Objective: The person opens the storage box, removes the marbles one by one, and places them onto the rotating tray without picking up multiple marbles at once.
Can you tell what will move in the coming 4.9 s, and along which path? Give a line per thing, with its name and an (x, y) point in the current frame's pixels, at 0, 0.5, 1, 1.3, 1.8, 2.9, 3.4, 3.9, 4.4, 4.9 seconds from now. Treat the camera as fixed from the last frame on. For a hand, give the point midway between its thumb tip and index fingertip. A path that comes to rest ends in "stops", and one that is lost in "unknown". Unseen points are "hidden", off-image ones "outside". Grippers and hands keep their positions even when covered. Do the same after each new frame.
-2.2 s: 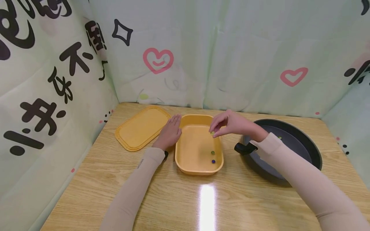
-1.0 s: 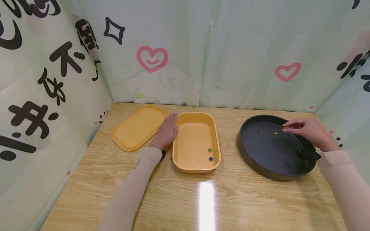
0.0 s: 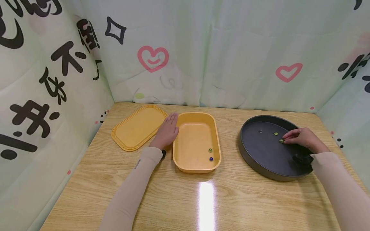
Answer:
yellow-green glass marble: (282, 141) (275, 149) (275, 149) (275, 149) hidden hidden hidden hidden hidden hidden
right hand: (285, 140) (286, 135) (282, 126) (275, 122) (249, 122) (291, 130) (311, 136) (311, 143) (313, 145) (315, 144)

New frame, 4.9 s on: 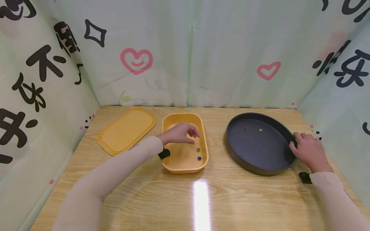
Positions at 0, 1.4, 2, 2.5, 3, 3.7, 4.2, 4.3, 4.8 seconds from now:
green glass marble: (198, 150) (198, 151) (198, 151) (197, 151) (198, 140) (222, 127) (250, 123) (254, 124) (263, 131)
left hand: (201, 140) (204, 151) (204, 152) (203, 151) (204, 141) (228, 127) (255, 124) (258, 125) (268, 132)

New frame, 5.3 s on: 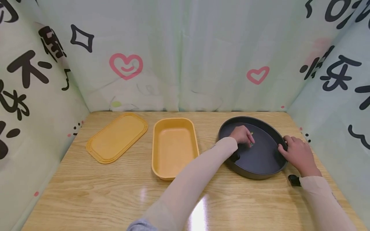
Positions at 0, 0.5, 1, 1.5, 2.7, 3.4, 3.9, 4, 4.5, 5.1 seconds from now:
blue glass marble: (191, 164) (191, 164) (191, 164) (191, 164) (191, 164) (191, 164) (190, 164) (189, 163) (191, 157) (204, 144)
left hand: (256, 144) (255, 150) (260, 141) (253, 140) (196, 161) (196, 164) (195, 164) (195, 164) (196, 157) (209, 145)

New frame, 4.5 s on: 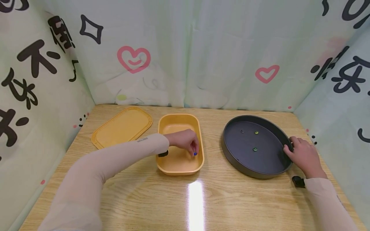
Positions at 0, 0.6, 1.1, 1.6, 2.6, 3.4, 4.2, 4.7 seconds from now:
blue glass marble: (195, 154) (210, 141) (237, 131) (259, 122) (261, 130) (255, 139) (251, 142) (251, 143)
left hand: (200, 154) (215, 143) (241, 133) (262, 124) (265, 131) (258, 139) stops

